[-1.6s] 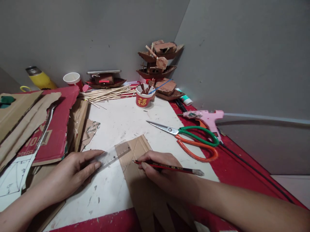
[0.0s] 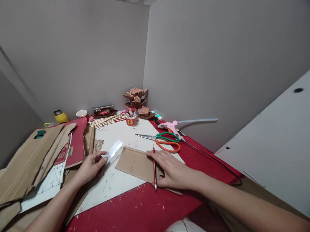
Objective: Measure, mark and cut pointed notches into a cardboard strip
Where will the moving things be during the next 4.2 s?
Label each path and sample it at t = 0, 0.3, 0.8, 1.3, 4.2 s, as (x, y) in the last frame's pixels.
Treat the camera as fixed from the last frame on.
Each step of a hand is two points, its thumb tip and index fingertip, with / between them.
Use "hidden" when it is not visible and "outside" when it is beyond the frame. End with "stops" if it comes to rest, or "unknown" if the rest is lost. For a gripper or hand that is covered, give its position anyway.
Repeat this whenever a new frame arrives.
notched brown cardboard strip: (148, 168) (149, 172) (165, 180) (158, 183) (158, 183)
clear plastic ruler: (111, 153) (112, 154) (138, 170) (135, 170) (125, 174)
red and black pencil: (155, 168) (157, 172) (172, 167) (172, 163) (162, 157)
left hand: (110, 158)/(110, 156) (110, 159)/(110, 155) (134, 177)/(134, 167) (130, 175)/(134, 164) (136, 184)/(139, 181)
right hand: (158, 181)/(147, 156) (167, 184)/(145, 159) (176, 175)/(157, 155) (163, 159)/(154, 154) (156, 158)/(151, 158)

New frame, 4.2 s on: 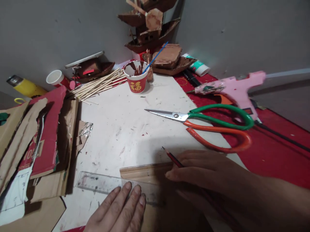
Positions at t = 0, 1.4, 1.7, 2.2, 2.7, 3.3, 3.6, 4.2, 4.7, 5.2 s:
clear plastic ruler: (118, 188) (119, 182) (116, 185) (116, 180) (116, 179) (116, 176) stops
red and black pencil: (199, 188) (210, 196) (209, 194) (206, 191) (200, 189) (203, 192) (202, 191) (203, 191) (201, 189) (201, 189)
left hand: (132, 219)/(141, 199) outside/(143, 201) (143, 231)/(141, 198) outside/(139, 195) outside/(140, 193) (143, 229)/(138, 192) (143, 229)/(139, 191) (142, 229)/(139, 194) (141, 227)/(139, 193) (141, 231)/(138, 194)
right hand: (181, 181)/(168, 182) (182, 181)/(173, 184) (180, 181)/(172, 183) (180, 179)/(174, 185) (178, 179)/(172, 185) (178, 178)/(167, 180) (177, 179)/(166, 180) (178, 179)/(167, 178) (178, 179)/(168, 180) (178, 178)/(168, 181)

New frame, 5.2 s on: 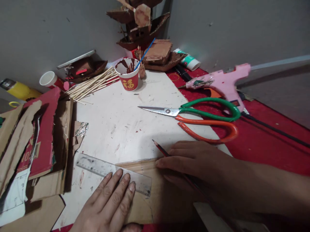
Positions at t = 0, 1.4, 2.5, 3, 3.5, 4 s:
red and black pencil: (189, 179) (189, 180) (191, 181) (214, 179) (165, 172) (150, 165)
right hand: (168, 171)/(160, 174) (167, 171)/(159, 172) (168, 172)/(159, 173) (173, 168)/(154, 159) (128, 176)/(123, 177) (121, 172)/(120, 174)

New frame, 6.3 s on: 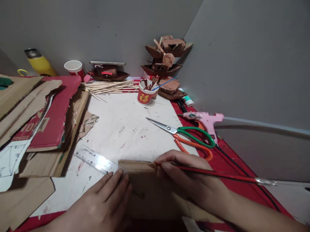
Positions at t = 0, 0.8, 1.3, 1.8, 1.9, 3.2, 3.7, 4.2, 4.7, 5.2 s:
notched brown cardboard strip: (160, 193) (160, 193) (160, 193) (160, 193) (160, 193) (160, 193) (160, 193) (160, 193) (159, 195) (170, 189)
clear plastic ruler: (109, 169) (113, 170) (113, 167) (113, 165) (113, 166) (112, 165) (112, 167) (115, 171) stops
red and black pencil: (211, 173) (204, 185) (188, 173) (163, 167) (157, 166) hidden (208, 179) (186, 179) (173, 178) (191, 165)
left hand: (133, 213)/(134, 188) (130, 213)/(134, 189) (127, 212)/(134, 183) (129, 214)/(135, 183) (129, 215)/(133, 183) (127, 213)/(132, 182) (130, 213)/(132, 186) (124, 197)/(129, 180) (116, 176)/(115, 162) (114, 169)/(105, 180)
right hand: (161, 162)/(155, 168) (162, 164)/(149, 158) (156, 167)/(148, 167) (143, 167)/(133, 169) (137, 166)/(127, 167) unknown

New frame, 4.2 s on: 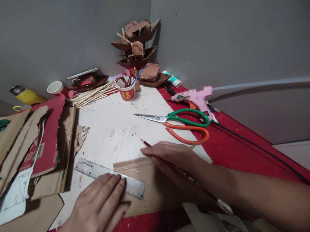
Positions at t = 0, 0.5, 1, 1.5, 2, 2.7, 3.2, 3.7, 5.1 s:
notched brown cardboard strip: (159, 186) (162, 191) (169, 189) (159, 189) (153, 182) (155, 181) (149, 181) (152, 195) (147, 180)
clear plastic ruler: (110, 178) (112, 180) (102, 182) (114, 192) (118, 175) (112, 165) (107, 167) (110, 168) (116, 156)
red and black pencil: (176, 170) (168, 171) (179, 154) (171, 162) (171, 164) (175, 167) (174, 165) (178, 172) (157, 127)
left hand: (122, 200)/(123, 183) (114, 181)/(110, 169) (97, 180)/(94, 191) (107, 185)/(109, 189) (115, 171)/(118, 169) (131, 196)/(127, 166) (125, 195)/(120, 168) (129, 199)/(123, 168) (138, 186)/(132, 159)

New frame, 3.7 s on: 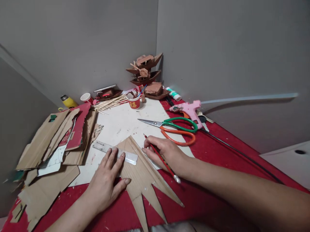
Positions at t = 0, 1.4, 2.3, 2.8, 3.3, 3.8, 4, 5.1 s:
notched brown cardboard strip: (142, 174) (141, 165) stops
clear plastic ruler: (115, 152) (121, 146) stops
red and black pencil: (162, 158) (152, 127) (151, 130) (151, 130) (151, 130) (151, 129) (150, 129) (154, 129)
left hand: (126, 176)/(125, 154) (134, 169)/(132, 149) (137, 167)/(133, 147) (137, 167)/(133, 147) (136, 166)/(133, 147) (136, 167)/(133, 147) (136, 167)/(133, 147) (125, 167)/(132, 155)
right hand: (145, 149)/(147, 152) (135, 132)/(136, 133) (135, 132)/(134, 136) (135, 133)/(134, 136) (135, 133)/(134, 137) (136, 134)/(136, 138) (136, 134)/(137, 139) (136, 133)/(135, 135)

